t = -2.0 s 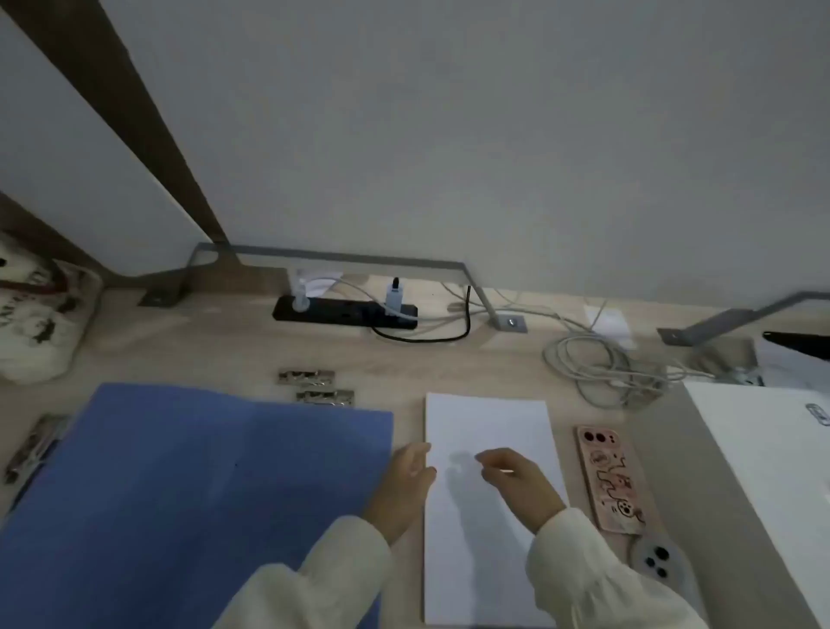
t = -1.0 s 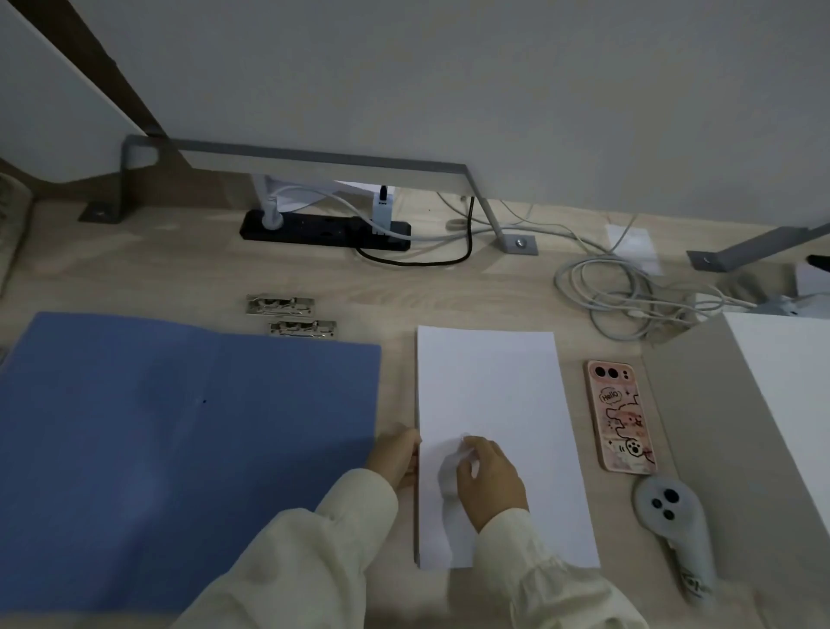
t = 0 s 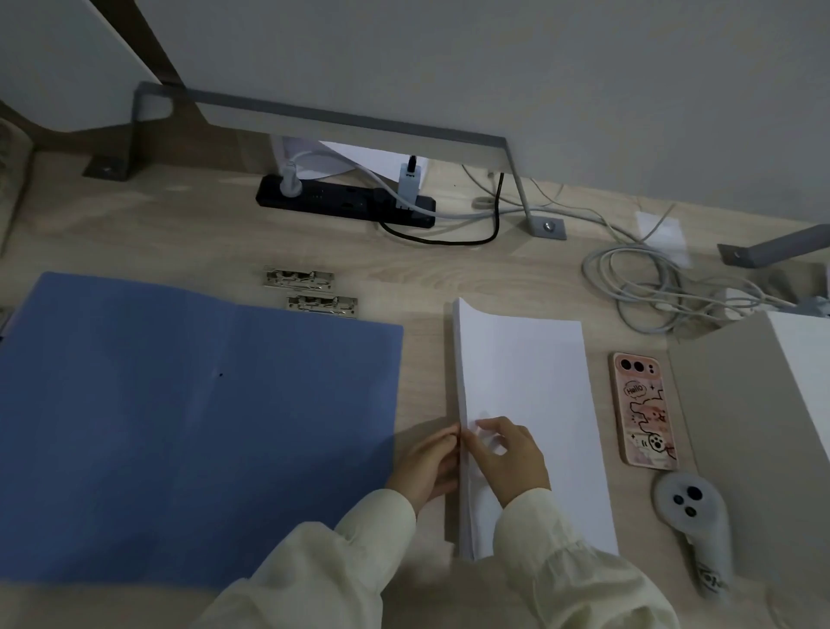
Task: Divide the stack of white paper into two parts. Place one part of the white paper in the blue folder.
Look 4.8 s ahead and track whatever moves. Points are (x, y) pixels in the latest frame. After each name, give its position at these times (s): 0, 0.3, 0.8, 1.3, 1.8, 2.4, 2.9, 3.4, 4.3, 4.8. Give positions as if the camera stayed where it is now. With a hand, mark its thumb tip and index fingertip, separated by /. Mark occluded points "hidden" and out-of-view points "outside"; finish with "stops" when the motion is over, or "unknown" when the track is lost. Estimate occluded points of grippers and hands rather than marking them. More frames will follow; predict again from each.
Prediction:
blue folder: (197, 434) (197, 434) (197, 434) (197, 434) (197, 434) (197, 434) (197, 434) (197, 434) (192, 417) (200, 394)
thick stack of white paper: (532, 431) (532, 430) (533, 430) (507, 435) stops
thin batch of white paper: hidden hidden hidden (538, 427) (541, 428) (537, 430) (521, 423) (369, 412) (295, 441) (271, 451)
left hand: (456, 436)/(466, 428) (455, 433)/(469, 427) (456, 437)/(471, 430) (484, 430)/(485, 425) (496, 458)/(449, 403) (473, 438)/(467, 418) (457, 444)/(463, 426) (275, 441)/(267, 405) (78, 603)/(81, 595) (160, 546)/(154, 579)
right hand: (463, 428)/(474, 421) (468, 428)/(474, 421) (478, 425)/(478, 424) (504, 432)/(507, 452) (505, 434)/(505, 452) (494, 430)/(484, 440) (530, 446)/(532, 424) (435, 488)/(439, 462) (338, 517)/(349, 487) (323, 519)/(324, 498)

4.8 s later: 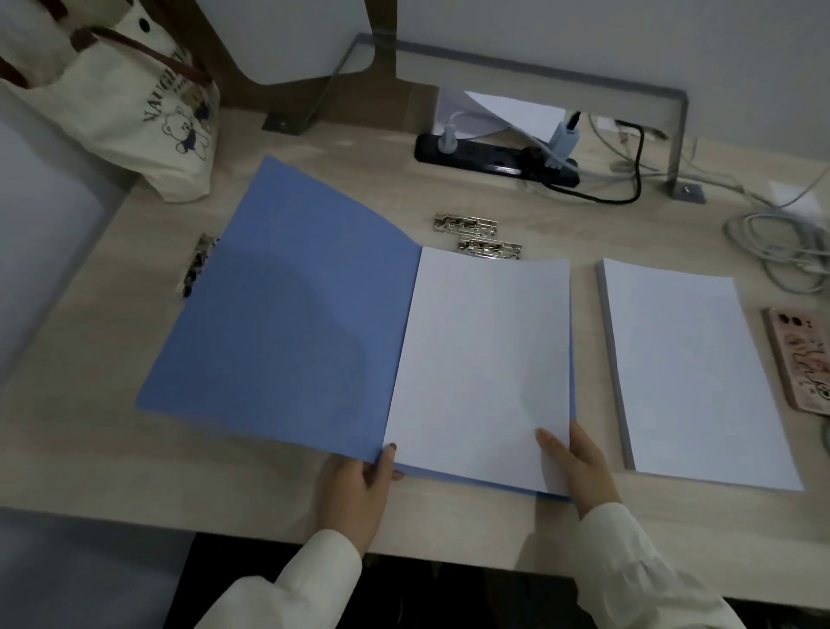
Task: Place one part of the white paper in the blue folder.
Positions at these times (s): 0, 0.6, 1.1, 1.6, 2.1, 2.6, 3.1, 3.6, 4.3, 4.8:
blue folder: (357, 335) (490, 374) (490, 376) (492, 376) (493, 374) (498, 383) (493, 395) (497, 405) (491, 419) (484, 415)
clear folder with metal clips: (490, 249) (490, 249) (490, 249) (490, 249) (490, 249) (490, 249) (490, 249) (490, 249) (385, 357) (387, 350)
left hand: (391, 443)/(394, 469) (415, 452)/(399, 387) (406, 416)/(410, 416) (410, 417)/(415, 417) (413, 422)/(415, 408) (410, 380)/(436, 390) (438, 354)/(435, 362) (429, 327)/(415, 342) (427, 342)/(388, 339) (418, 341)/(406, 348)
right hand: (535, 429)/(534, 411) (612, 395)/(547, 403) (563, 413)/(538, 418) (579, 405)/(553, 407) (576, 416)/(573, 409) (577, 426)/(577, 407) (575, 435)/(571, 411) (580, 441)/(576, 410) (573, 474)/(563, 432) (590, 492)/(557, 437)

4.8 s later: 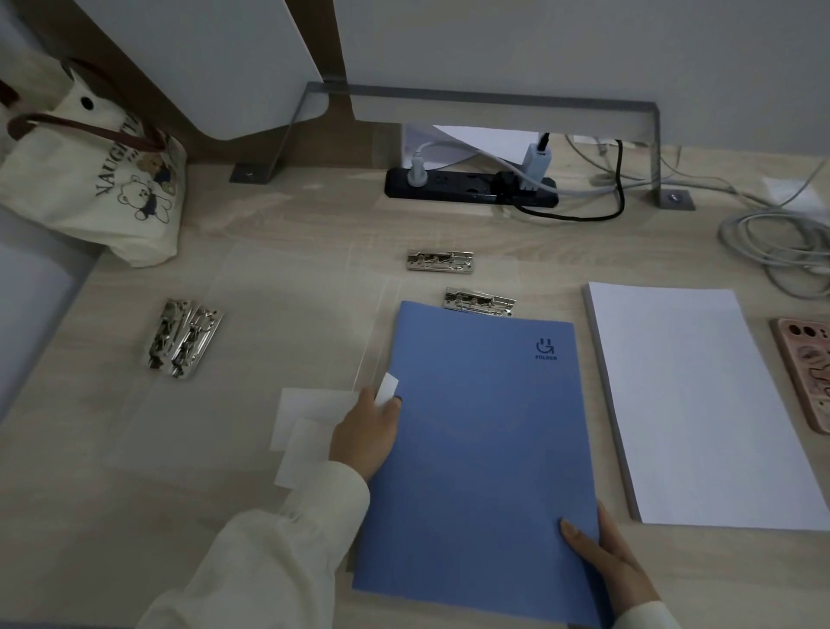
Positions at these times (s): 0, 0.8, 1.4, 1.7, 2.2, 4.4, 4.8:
blue folder: (484, 451) (494, 450) (615, 435) (675, 430) (767, 421) (445, 380) (447, 371)
clear folder with metal clips: (363, 405) (362, 404) (390, 395) (388, 390) (393, 391) (380, 398) (374, 377)
left hand: (394, 393)/(385, 399) (383, 542)/(385, 460) (386, 522)/(388, 448) (376, 485)/(389, 475) (376, 451)/(403, 434) (365, 486)/(384, 457) (372, 474)/(368, 452)
right hand: (579, 576)/(549, 494) (571, 535)/(561, 475) (666, 531)/(670, 492) (728, 523)/(744, 494) (786, 507)/outside (559, 440)/(535, 429) (522, 426)/(517, 404)

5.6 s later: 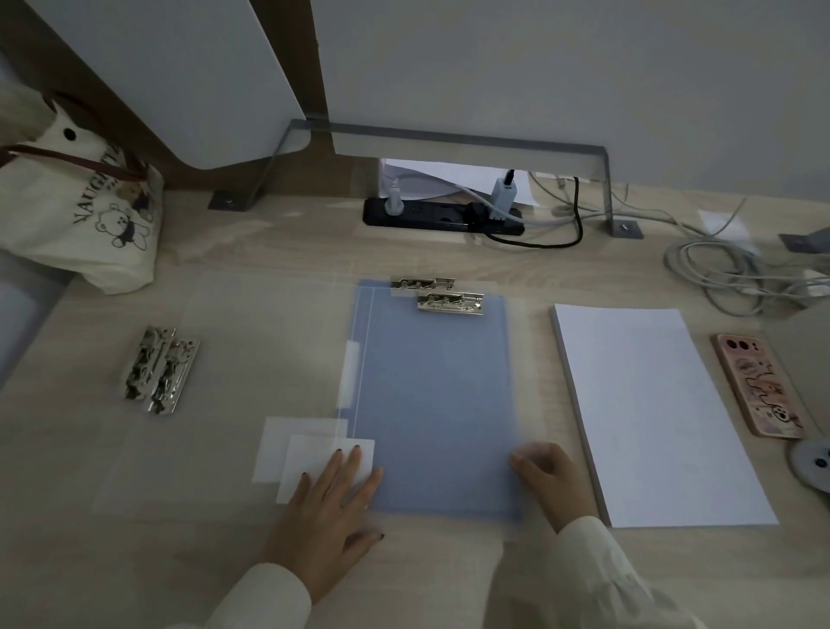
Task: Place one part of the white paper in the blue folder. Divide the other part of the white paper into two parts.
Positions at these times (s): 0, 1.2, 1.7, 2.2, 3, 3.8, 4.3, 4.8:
thick stack of white paper: (652, 410) (652, 410) (652, 410) (652, 410) (692, 402) (712, 395) (627, 363) (627, 363)
clear folder with metal clips: (375, 405) (365, 402) (345, 409) stops
clear folder with metal clips: (345, 381) (334, 381) (323, 382) stops
left hand: (379, 505)/(368, 476) (388, 505)/(391, 478) (544, 409)/(545, 392) (601, 403)/(604, 408) (626, 417)/(616, 390) (624, 418)/(615, 389) (624, 394)/(597, 397) (611, 416)/(592, 393)
right hand: (511, 458)/(517, 456) (519, 442)/(523, 422) (634, 404)/(619, 394) (632, 415)/(614, 393) (623, 401)/(621, 395) (630, 403)/(628, 398) (632, 396)/(625, 404) (636, 411)/(630, 407)

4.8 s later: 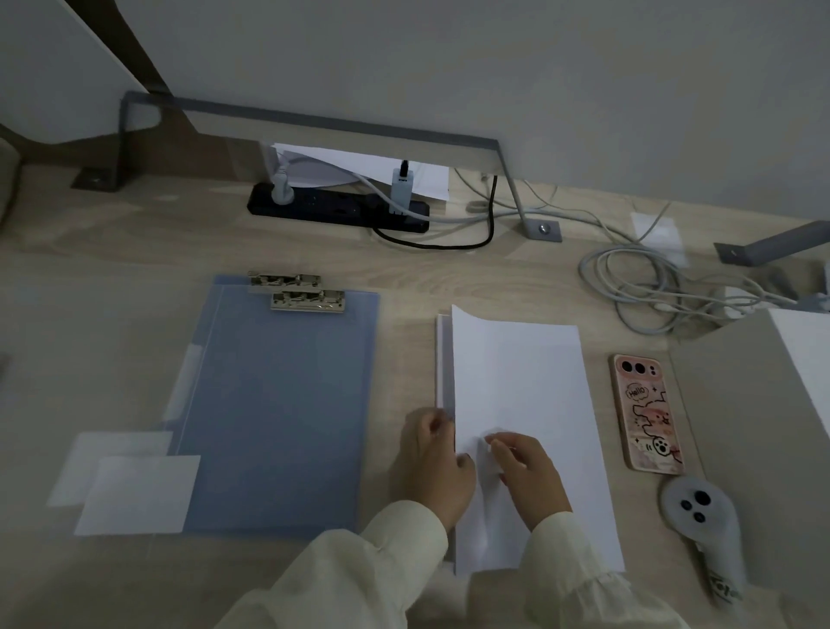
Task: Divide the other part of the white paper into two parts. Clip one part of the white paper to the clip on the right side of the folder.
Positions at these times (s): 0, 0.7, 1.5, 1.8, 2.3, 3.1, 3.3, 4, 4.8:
thin batch of white paper: (532, 441) (527, 438) (330, 419) (286, 449) (283, 438) (277, 438) (277, 437) (293, 441) (298, 430)
left hand: (464, 446)/(456, 418) (465, 440)/(452, 414) (241, 408)/(229, 376) (201, 449)/(212, 426) (206, 401)/(171, 414) (209, 401)/(177, 418) (208, 400)/(172, 417) (209, 403)/(206, 420) (210, 391)/(208, 403)
right hand: (491, 443)/(483, 439) (491, 446)/(481, 441) (409, 391)/(405, 390) (355, 411)/(357, 416) (373, 408)/(386, 388) (292, 324)/(282, 284) (281, 302)/(285, 284) (370, 390)/(380, 380) (370, 381)/(368, 388)

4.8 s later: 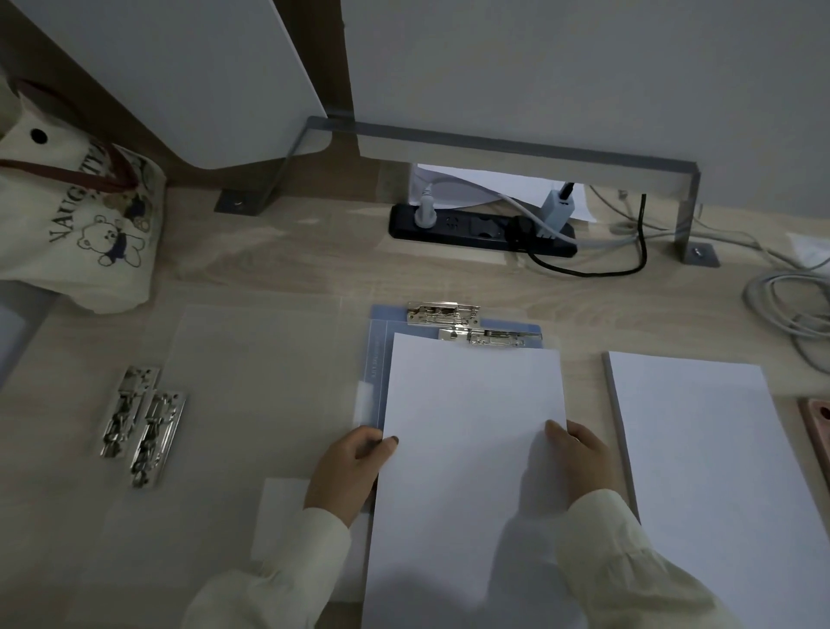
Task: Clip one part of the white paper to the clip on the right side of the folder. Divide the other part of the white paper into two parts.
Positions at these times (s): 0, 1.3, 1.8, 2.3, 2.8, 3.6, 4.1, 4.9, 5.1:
thick stack of white paper: (713, 486) (713, 486) (713, 486) (713, 486) (713, 486) (713, 486) (713, 486) (720, 492) (742, 494)
left hand: (399, 439)/(392, 450) (386, 421)/(375, 437) (394, 432)/(415, 399) (422, 442)/(414, 397) (423, 442)/(413, 392) (421, 439)/(412, 402) (596, 498)/(584, 448) (660, 489)/(680, 489) (702, 491)/(704, 476)
right hand: (547, 426)/(541, 432) (544, 412)/(551, 414) (541, 414)/(562, 390) (524, 335)/(532, 310) (457, 356)/(455, 320) (471, 372)/(475, 331) (685, 485)/(672, 450) (678, 475)/(671, 462) (688, 475)/(681, 459)

